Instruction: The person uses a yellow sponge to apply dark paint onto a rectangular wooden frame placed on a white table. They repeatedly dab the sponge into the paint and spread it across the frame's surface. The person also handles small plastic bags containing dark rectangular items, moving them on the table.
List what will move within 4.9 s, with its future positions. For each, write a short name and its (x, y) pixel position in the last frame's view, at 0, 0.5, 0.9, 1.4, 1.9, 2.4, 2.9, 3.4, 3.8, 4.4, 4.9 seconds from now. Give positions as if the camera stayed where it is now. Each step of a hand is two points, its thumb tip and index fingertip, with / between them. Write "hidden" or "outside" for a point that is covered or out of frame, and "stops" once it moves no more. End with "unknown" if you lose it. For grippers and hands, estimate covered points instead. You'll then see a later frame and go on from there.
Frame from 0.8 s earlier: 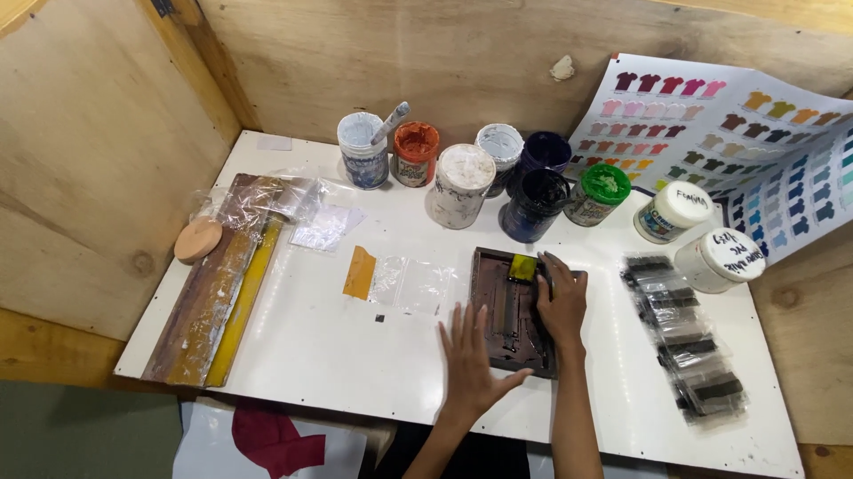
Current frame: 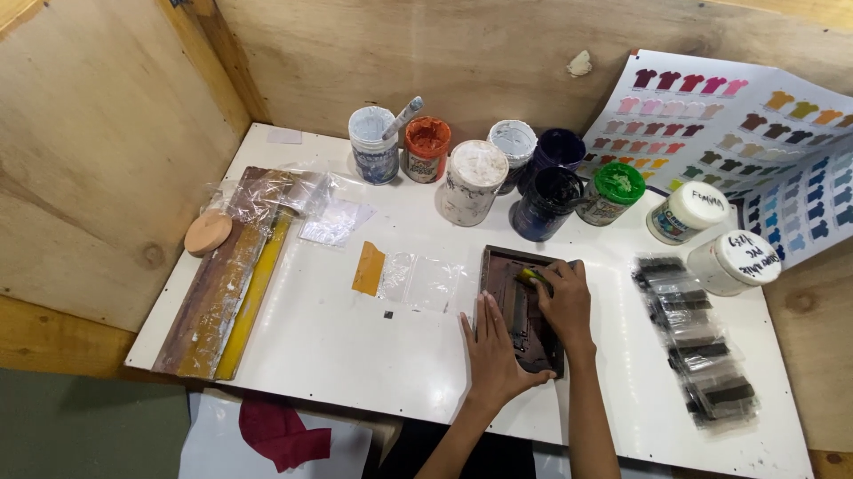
small yellow sponge squeegee: (530, 277) (522, 272) (525, 268) (521, 273) (514, 300) (513, 328) (524, 313) (525, 342) stops
left hand: (562, 373)/(491, 298) (559, 373)/(491, 298) (560, 372)/(491, 297) (559, 372)/(490, 296) (545, 373)/(491, 297) (529, 371)/(488, 297) (543, 376)/(487, 299) stops
right hand: (538, 279)/(536, 266) (533, 274)/(524, 266) (546, 271)/(531, 263) (536, 275)/(525, 266) (528, 303)/(520, 302) (530, 328)/(520, 329) (536, 321)/(531, 315) (537, 349)/(533, 342) (533, 347)/(530, 338) (534, 344)/(529, 340) (530, 353)/(528, 343)

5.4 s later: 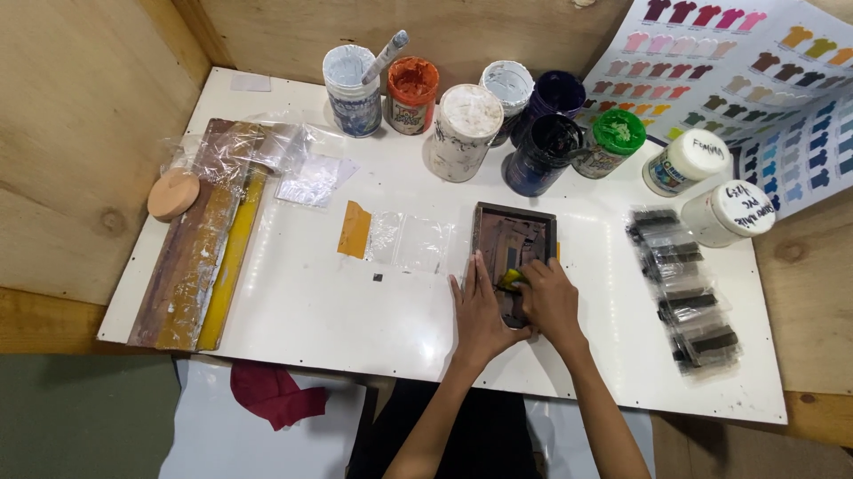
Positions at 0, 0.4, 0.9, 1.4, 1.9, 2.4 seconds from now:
small yellow sponge squeegee: (512, 278) (512, 261) (512, 246) (513, 237) (523, 231) (517, 229)
right hand: (522, 286)/(521, 275) (522, 269)/(521, 257) (522, 255)/(522, 243) (522, 245)/(520, 232) (525, 234)/(529, 228) (522, 231)/(524, 229)

